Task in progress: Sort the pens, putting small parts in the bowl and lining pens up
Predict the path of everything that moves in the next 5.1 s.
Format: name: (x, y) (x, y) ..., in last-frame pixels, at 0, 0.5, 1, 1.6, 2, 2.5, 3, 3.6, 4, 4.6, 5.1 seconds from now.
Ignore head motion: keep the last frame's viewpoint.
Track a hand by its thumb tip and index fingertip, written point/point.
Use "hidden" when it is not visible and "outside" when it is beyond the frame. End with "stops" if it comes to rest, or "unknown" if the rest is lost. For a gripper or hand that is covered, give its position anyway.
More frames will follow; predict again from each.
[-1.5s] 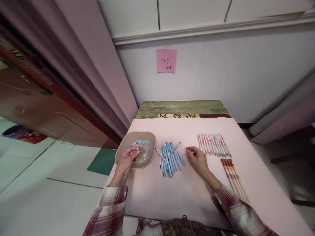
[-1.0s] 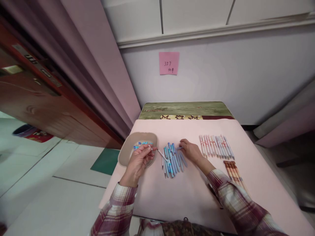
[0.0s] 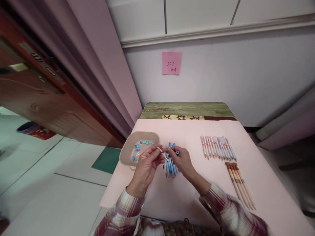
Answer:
blue pen upper barrel: (175, 153) (168, 158) (172, 156) (177, 156) (176, 157) (178, 157) (180, 157) (178, 157) (174, 159) stops
small clear pen part: (159, 149) (151, 147) (165, 149) (169, 150) (172, 152) hidden hidden hidden hidden hidden hidden
left hand: (160, 150)/(161, 146) (152, 149)/(150, 147) (165, 149)/(164, 147) (170, 150)/(168, 148) (172, 153)/(173, 151) (176, 154)/(173, 153) (150, 145)/(149, 144) (137, 154)/(140, 155) (143, 157)/(146, 156) unknown
right hand: (167, 148)/(167, 154) (165, 151)/(164, 152) (174, 158)/(170, 157) (178, 159)/(177, 159) (177, 160)/(175, 159) (182, 155)/(175, 156) (180, 160)/(179, 158) (179, 160)/(177, 158) (174, 162)/(173, 160) stops

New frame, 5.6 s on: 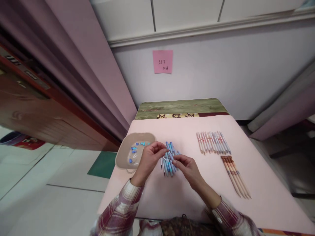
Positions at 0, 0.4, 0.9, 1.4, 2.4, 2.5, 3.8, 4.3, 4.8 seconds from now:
blue pen upper barrel: (172, 158) (173, 158) (175, 159) (167, 147) (170, 150) (171, 153) (167, 155) (174, 157) (174, 158)
small clear pen part: (166, 149) (170, 152) (173, 156) hidden hidden hidden hidden hidden hidden
left hand: (169, 150)/(167, 150) (171, 153)/(170, 152) (175, 156)/(173, 153) (169, 149)/(163, 141) (171, 149)/(164, 140) (172, 149)/(165, 141) (166, 156)/(166, 153) (138, 148)/(138, 148) unknown
right hand: (174, 161)/(171, 159) (175, 162)/(172, 160) (176, 162)/(173, 159) (181, 158)/(182, 144) (175, 161)/(172, 152) (174, 159)/(172, 156) (170, 161)/(169, 155) (174, 160)/(174, 158) (175, 161)/(174, 159)

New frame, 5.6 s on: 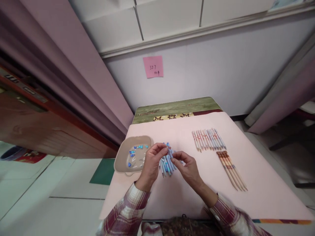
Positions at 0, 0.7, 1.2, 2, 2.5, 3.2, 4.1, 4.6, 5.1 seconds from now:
blue pen upper barrel: (170, 152) (170, 151) (149, 147) (152, 151) (165, 153) (163, 152) (165, 158) (172, 161) (172, 162)
white pen refill: (158, 156) (158, 156) (158, 156) (168, 144) (175, 134) (161, 137) (164, 142) (173, 146) (174, 147)
light blue pen lower barrel: hidden hidden hidden hidden hidden hidden (186, 133) (178, 127) (176, 133)
left hand: (167, 148)/(167, 147) (167, 149)/(167, 147) (147, 146)/(147, 144) (152, 148)/(153, 146) (167, 149)/(169, 148) (164, 151)/(163, 148) (165, 155)/(164, 152) (173, 160)/(172, 157) (174, 160)/(172, 157)
right hand: (173, 159)/(171, 158) (173, 159)/(172, 157) (176, 154)/(175, 154) (165, 151)/(166, 153) (171, 138)/(173, 141) (180, 145)/(179, 147) (189, 131)/(188, 130) (178, 121)/(180, 122) (172, 128)/(176, 128)

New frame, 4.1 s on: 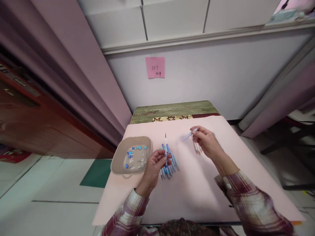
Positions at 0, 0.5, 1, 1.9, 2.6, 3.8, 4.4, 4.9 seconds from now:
blue pen upper barrel: (166, 159) (173, 162) (174, 163) (169, 158) (162, 147) (166, 149) (167, 148) (170, 150)
white pen refill: (166, 143) (175, 148) (177, 149) hidden hidden hidden hidden hidden
light blue pen lower barrel: (189, 135) (181, 128) (179, 134) (178, 147) (178, 155) (176, 159) (175, 160) (178, 167)
left hand: (167, 157)/(166, 154) (175, 162)/(174, 159) (176, 162)/(174, 159) (173, 156)/(171, 153) (165, 146)/(164, 147) (172, 151)/(168, 148) (174, 153)/(175, 154) (175, 155)/(176, 158)
right hand: (192, 133)/(191, 132) (182, 122)/(183, 124) (176, 129)/(179, 130) (180, 141)/(179, 142) (179, 156)/(180, 155) (175, 162)/(177, 162) (177, 159)/(175, 165) (176, 163)/(176, 167)

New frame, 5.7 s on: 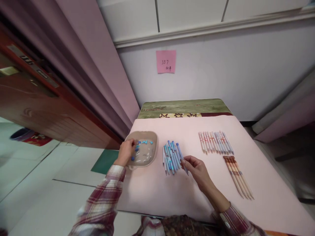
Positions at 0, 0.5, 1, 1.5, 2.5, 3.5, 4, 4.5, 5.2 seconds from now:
blue pen upper barrel: (179, 151) (176, 151) (176, 149) (177, 153) (226, 163) stops
light blue pen lower barrel: (185, 166) (184, 167) (186, 159) (188, 162) (233, 177) (234, 183) stops
blue pen end cap: hidden (138, 141) (171, 145) (173, 149) (224, 157) stops
left hand: (137, 146)/(138, 147) (146, 141)/(145, 140) (171, 144)/(171, 142) (175, 149)/(174, 146) (188, 179)/(185, 175) (169, 177)/(168, 175) (171, 178)/(172, 169) (170, 169)/(173, 164) (174, 150)/(175, 142)
right hand: (183, 161)/(181, 164) (181, 162)/(179, 162) (188, 161)/(185, 161) (189, 164)/(186, 164) (233, 180)/(234, 180) (182, 159)/(182, 158) (175, 149)/(172, 142) (189, 149)/(187, 144) (188, 148)/(185, 145)

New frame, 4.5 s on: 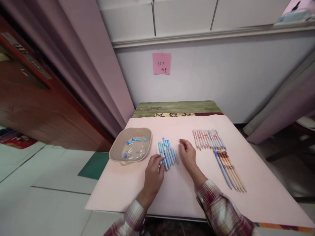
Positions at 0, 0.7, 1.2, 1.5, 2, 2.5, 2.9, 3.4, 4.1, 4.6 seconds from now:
turquoise pen upper barrel: (167, 144) (171, 143) (174, 142) (180, 140) (182, 139) (182, 141) (181, 143) (181, 143) (179, 142) (178, 146)
small clear pen part: hidden hidden hidden hidden hidden hidden hidden hidden (153, 141) (171, 143)
left hand: (162, 163)/(165, 158) (167, 147)/(169, 139) (170, 141)/(172, 140) (172, 138)/(173, 135) (170, 141)/(171, 142) (140, 140)/(139, 142) (124, 144)/(124, 144) (129, 154)/(130, 153) (153, 142)/(153, 142) (171, 144)/(172, 143)
right hand: (182, 145)/(180, 140) (181, 144)/(178, 142) (175, 145)/(175, 140) (178, 143)/(177, 142) (181, 141)/(179, 140) (182, 142)/(184, 135) (181, 143)/(181, 138) (181, 143)/(182, 138) (180, 143)/(180, 142) (178, 145)/(176, 144)

